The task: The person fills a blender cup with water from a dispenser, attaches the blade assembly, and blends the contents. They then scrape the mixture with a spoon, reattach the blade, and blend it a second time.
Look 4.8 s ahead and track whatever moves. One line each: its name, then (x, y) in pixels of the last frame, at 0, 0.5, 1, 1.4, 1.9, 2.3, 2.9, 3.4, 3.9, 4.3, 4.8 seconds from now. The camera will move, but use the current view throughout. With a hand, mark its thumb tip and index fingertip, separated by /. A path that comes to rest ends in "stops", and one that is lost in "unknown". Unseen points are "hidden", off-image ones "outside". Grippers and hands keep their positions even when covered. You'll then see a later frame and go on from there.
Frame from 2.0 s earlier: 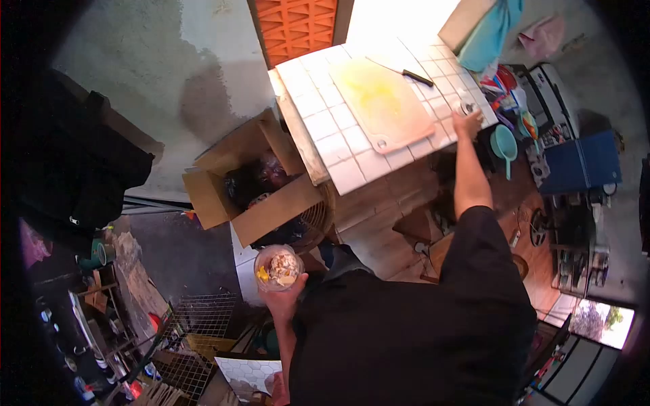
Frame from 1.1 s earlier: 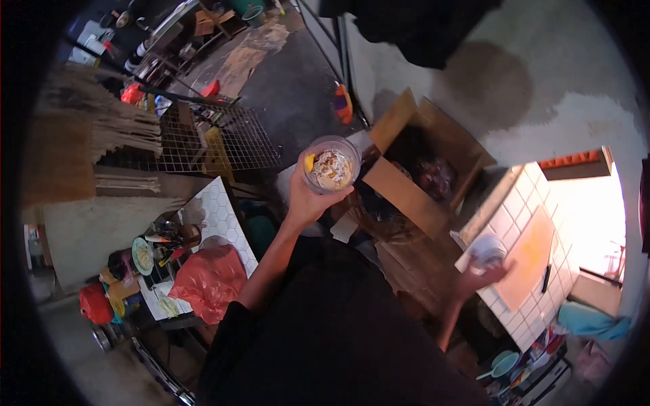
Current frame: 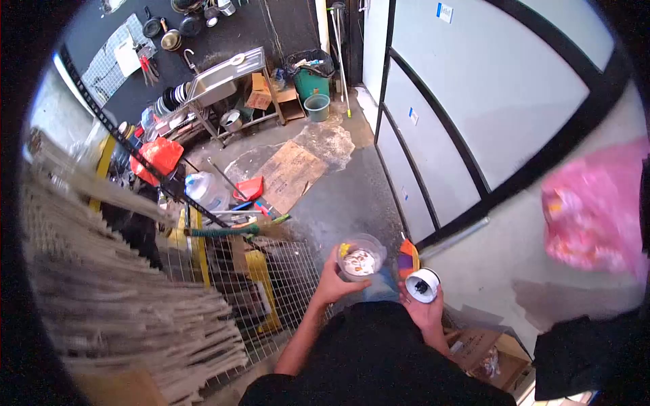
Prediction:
clear plastic blender cup: (361, 258) (344, 113) (351, 58) (365, 47) (382, 36) (413, 40) (463, 57) (492, 54) (525, 68) (542, 73) (553, 77)
white blender blade assembly: (421, 286) (371, 122) (356, 56) (368, 48) (391, 39) (425, 43) (469, 53) (497, 62) (528, 75) (544, 77) (555, 81)
left hand: (369, 284)/(354, 247) (359, 123)/(339, 108) (351, 65)/(346, 52) (364, 45)/(361, 37) (378, 33)/(383, 25) (396, 24)/(403, 19) (439, 36)/(440, 37) (490, 48)/(493, 49) (523, 62)/(528, 65) (541, 69)/(541, 69) (553, 74)/(553, 72)
right hand: (438, 284)/(418, 274) (384, 115)/(362, 116) (368, 57)/(352, 58) (377, 50)/(364, 48) (395, 42)/(386, 38) (422, 42)/(418, 37) (470, 59)/(464, 55) (500, 64)/(494, 59) (530, 77)/(526, 72) (547, 79)/(541, 74) (557, 83)/(553, 80)

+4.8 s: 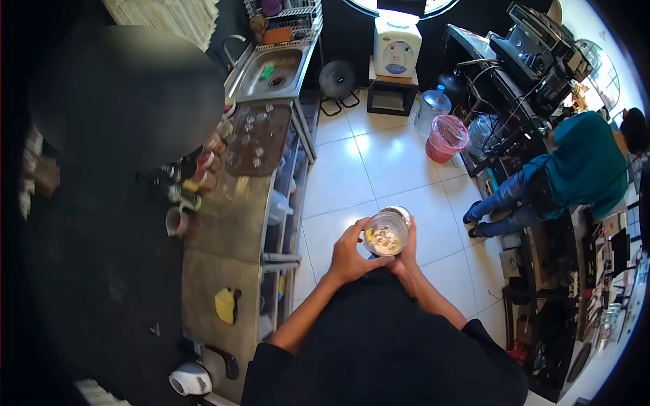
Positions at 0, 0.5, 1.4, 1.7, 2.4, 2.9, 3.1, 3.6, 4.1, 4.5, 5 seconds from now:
clear plastic blender cup: (385, 234) (417, 111) (419, 65) (419, 59) (413, 76) (394, 73) (393, 71) (398, 70) stops
white blender blade assembly: (396, 214) (423, 106) (428, 67) (427, 61) (423, 79) (406, 79) (404, 76) (408, 76) stops
black rubber mat: (401, 5) (401, 5) outside outside outside stops
left hand: (389, 258)/(371, 219) (422, 117)/(409, 92) (427, 6)/outside (423, 0)/outside (401, 33)/(399, 24) (401, 46)/(400, 30) (400, 50)/(401, 31) stops
right hand: (414, 218)/(384, 214) (435, 108)/(414, 103) (434, 69)/(426, 64) (434, 63)/(425, 59) (429, 79)/(421, 77) (412, 78)/(404, 80) (410, 75)/(401, 76) (415, 77)/(408, 75) (413, 78)/(409, 74) stops

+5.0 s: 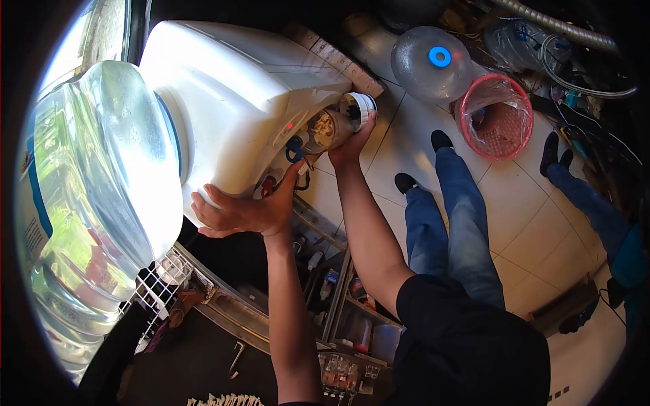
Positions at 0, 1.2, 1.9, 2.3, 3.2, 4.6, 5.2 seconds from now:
clear plastic blender cup: (325, 129) (325, 130) (371, 184) (410, 368) outside outside (453, 395)
white blender blade assembly: (359, 110) (358, 110) (385, 141) (395, 343) outside outside (447, 396)
left hand: (295, 162)/(203, 185) (294, 161)/(205, 187) (363, 236)/(266, 224) (445, 366)/(385, 374) outside outside (454, 399)/(452, 393)
right hand: (376, 112)/(348, 94) (375, 112)/(349, 94) (404, 132)/(369, 135) (410, 343)/(383, 333) outside (439, 404)/(434, 401) (415, 376)/(412, 373)

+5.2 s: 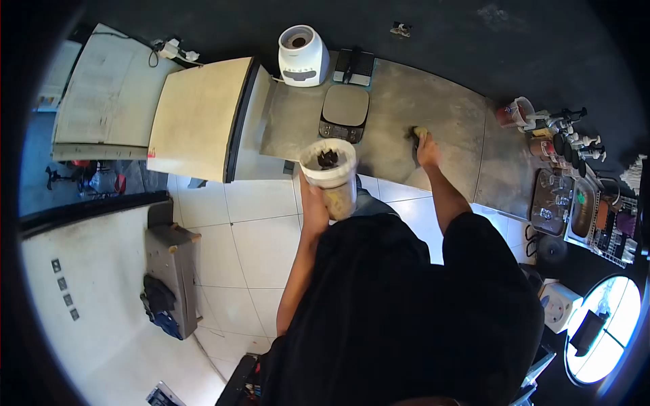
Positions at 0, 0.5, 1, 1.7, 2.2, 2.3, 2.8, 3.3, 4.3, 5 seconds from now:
clear plastic blender cup: (335, 191) (345, 108) (335, 102) (371, 67) (374, 73) (368, 70) (382, 64) (386, 77) (314, 61) (295, 20)
white blender blade assembly: (328, 161) (332, 73) (321, 68) (323, 74) (340, 99) (347, 103) (369, 98) (361, 114) (286, 78) (275, 31)
yellow cloth with black trim: (418, 137) (360, 122) (354, 100) (386, 116) stops
left hand: (309, 184)/(303, 166) (302, 86)/(339, 76) (290, 86)/(328, 72) (319, 91)/(309, 62) (374, 124)/(330, 76) (378, 130)/(337, 78) (294, 106)/(291, 72) (309, 107)/(317, 70) (300, 86)/(282, 63) (287, 66)/(276, 57)
right hand: (418, 135)/(422, 132) (367, 129)/(374, 112) (356, 98)/(368, 80) (391, 67)/(394, 43) (359, 74)/(373, 60) (348, 77)/(382, 43) (369, 77)/(392, 47) (375, 95)/(382, 57) (315, 55)/(324, 39) (297, 31)/(300, 5)

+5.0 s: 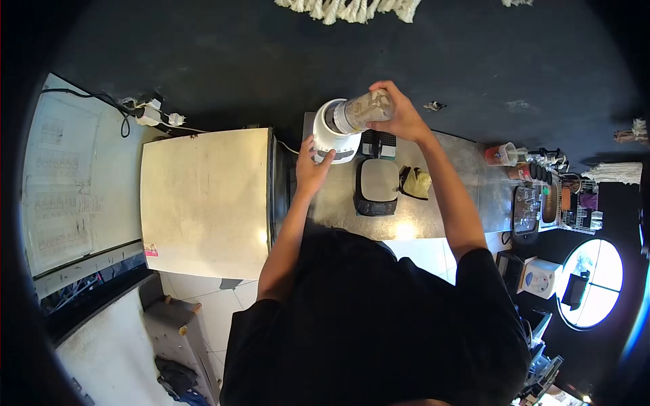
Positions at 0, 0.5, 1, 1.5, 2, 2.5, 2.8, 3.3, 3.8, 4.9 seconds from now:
clear plastic blender cup: (366, 110) (342, 105) (341, 108) stops
left hand: (336, 152)/(311, 135) (337, 144)/(319, 128) (335, 148)/(317, 128) (327, 156)/(314, 122) (326, 155)/(315, 125) (323, 156)/(312, 124) (327, 156)/(314, 124) (326, 155)/(313, 123) (326, 155)/(313, 124) (349, 155)/(312, 125)
right hand: (369, 124)/(372, 90) (350, 120)/(337, 89) (346, 124)/(335, 95) (326, 107)/(352, 91) (331, 95)/(347, 95) stops

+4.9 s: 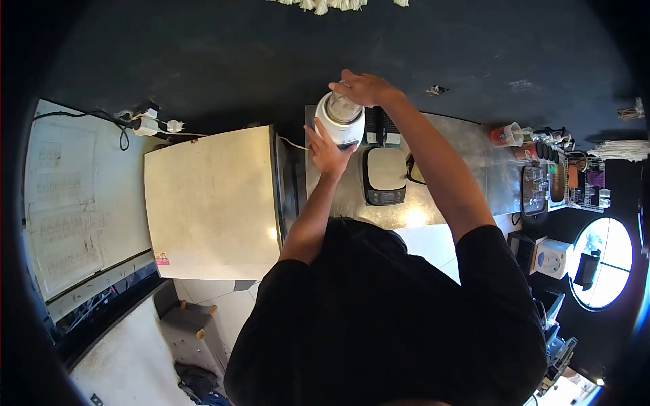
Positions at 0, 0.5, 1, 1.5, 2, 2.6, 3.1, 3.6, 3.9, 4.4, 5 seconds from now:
left hand: (354, 146)/(314, 119) (355, 144)/(314, 120) (331, 149)/(312, 119) (328, 149)/(313, 119) (327, 149)/(313, 118) (364, 64)/(359, 68) (361, 69)/(358, 77) (359, 69)/(357, 76) (358, 70)/(357, 76) (361, 70)/(358, 79) (366, 79)/(355, 87)
right hand: (330, 86)/(346, 82) (330, 87)/(345, 82) (329, 85)/(346, 81) (327, 108)/(346, 81) (343, 112)/(339, 77) (353, 141)/(363, 131) (353, 144)/(362, 133) (352, 145)/(361, 134) (353, 145)/(362, 134) (352, 148)/(362, 135) (348, 147)/(363, 134)

